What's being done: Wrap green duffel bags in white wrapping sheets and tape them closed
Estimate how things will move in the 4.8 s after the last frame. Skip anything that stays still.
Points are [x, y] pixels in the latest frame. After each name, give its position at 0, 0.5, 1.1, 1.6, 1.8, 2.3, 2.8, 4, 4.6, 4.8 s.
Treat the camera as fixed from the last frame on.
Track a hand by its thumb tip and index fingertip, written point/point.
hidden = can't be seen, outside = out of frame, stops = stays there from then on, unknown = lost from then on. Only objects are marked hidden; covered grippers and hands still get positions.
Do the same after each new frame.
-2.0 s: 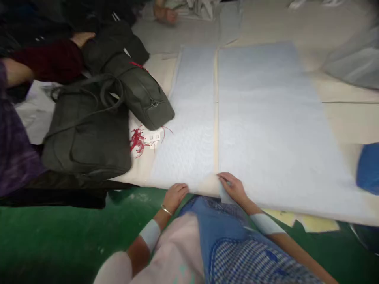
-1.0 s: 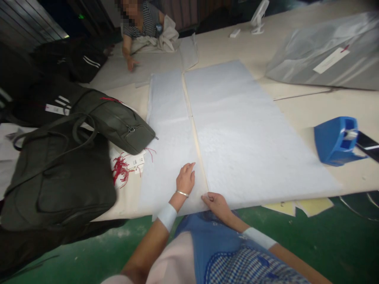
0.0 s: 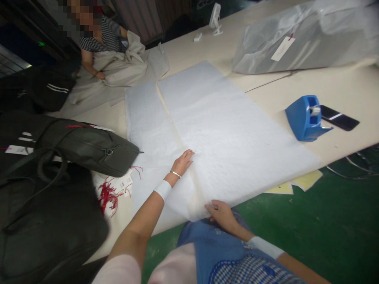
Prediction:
left hand: [191, 160]/[194, 154] [194, 167]/[194, 157] stops
right hand: [205, 205]/[207, 210] [208, 211]/[208, 216] [210, 213]/[209, 216] [215, 216]/[212, 210] [214, 216]/[213, 216] [284, 165]/[281, 165] [329, 136]/[329, 132] unknown

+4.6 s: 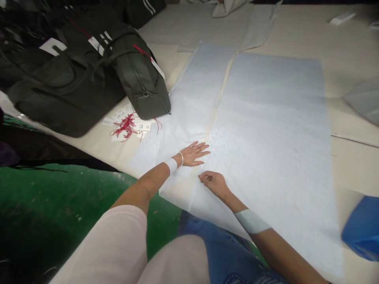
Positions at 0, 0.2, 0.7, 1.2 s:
right hand: [199, 176]/[200, 180] [197, 174]/[199, 177] [222, 184]/[229, 190] outside

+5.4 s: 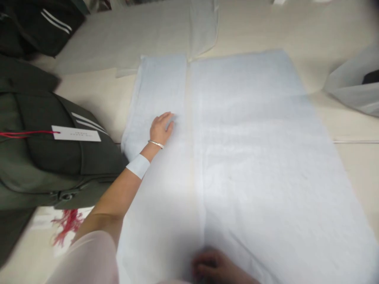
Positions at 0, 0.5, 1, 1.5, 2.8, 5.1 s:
narrow white wrapping sheet: [161, 150] [164, 131] [164, 133] [164, 133] [165, 140] [165, 140]
left hand: [172, 125]/[172, 116] [185, 175]/[188, 161] stops
right hand: [196, 268]/[195, 269] [194, 274]/[191, 274] [190, 272]/[193, 278] [196, 277]/outside [195, 156]/[201, 152] [288, 179]/[278, 172]

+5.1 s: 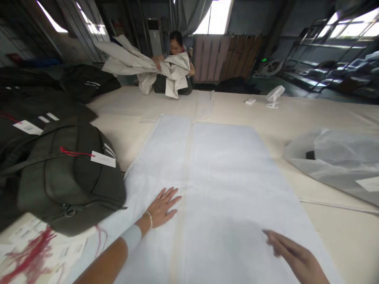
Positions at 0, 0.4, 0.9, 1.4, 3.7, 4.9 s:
green duffel bag with white stripes: [71, 174] [71, 174] [71, 174] [71, 174] [238, 199] [242, 189]
left hand: [175, 210]/[181, 198] [174, 209]/[181, 196] [175, 210]/[181, 196] [176, 214]/[180, 198] [144, 218]/[160, 202] [232, 198]/[235, 182]
right hand: [259, 224]/[254, 218] [198, 142]/[197, 142] [198, 141]/[204, 136] [197, 149]/[197, 145] unknown

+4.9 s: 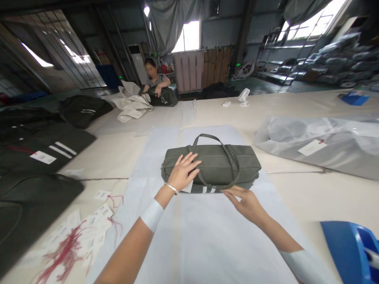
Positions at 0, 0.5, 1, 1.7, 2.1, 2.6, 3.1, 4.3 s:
narrow white wrapping sheet: [157, 197] [157, 197] [157, 197] [157, 197] [157, 197] [152, 208] [153, 207] [154, 206]
wide white wrapping sheet: [228, 213] [228, 213] [228, 213] [228, 213] [228, 213] [239, 222] [239, 221] [239, 224]
left hand: [197, 169]/[200, 160] [166, 158]/[169, 158] [166, 156]/[168, 157] outside outside outside outside outside

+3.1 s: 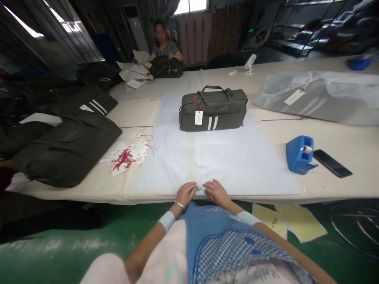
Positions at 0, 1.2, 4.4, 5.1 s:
narrow white wrapping sheet: [173, 142] [173, 141] [181, 128] [174, 125]
wide white wrapping sheet: [232, 148] [232, 147] [241, 127] [229, 130]
left hand: [196, 189]/[198, 187] [197, 190]/[199, 184] [189, 88]/[197, 86] [199, 58]/[196, 59]
right hand: [206, 192]/[204, 194] [204, 188]/[202, 187] [262, 65]/[254, 80] [232, 89]/[228, 99]

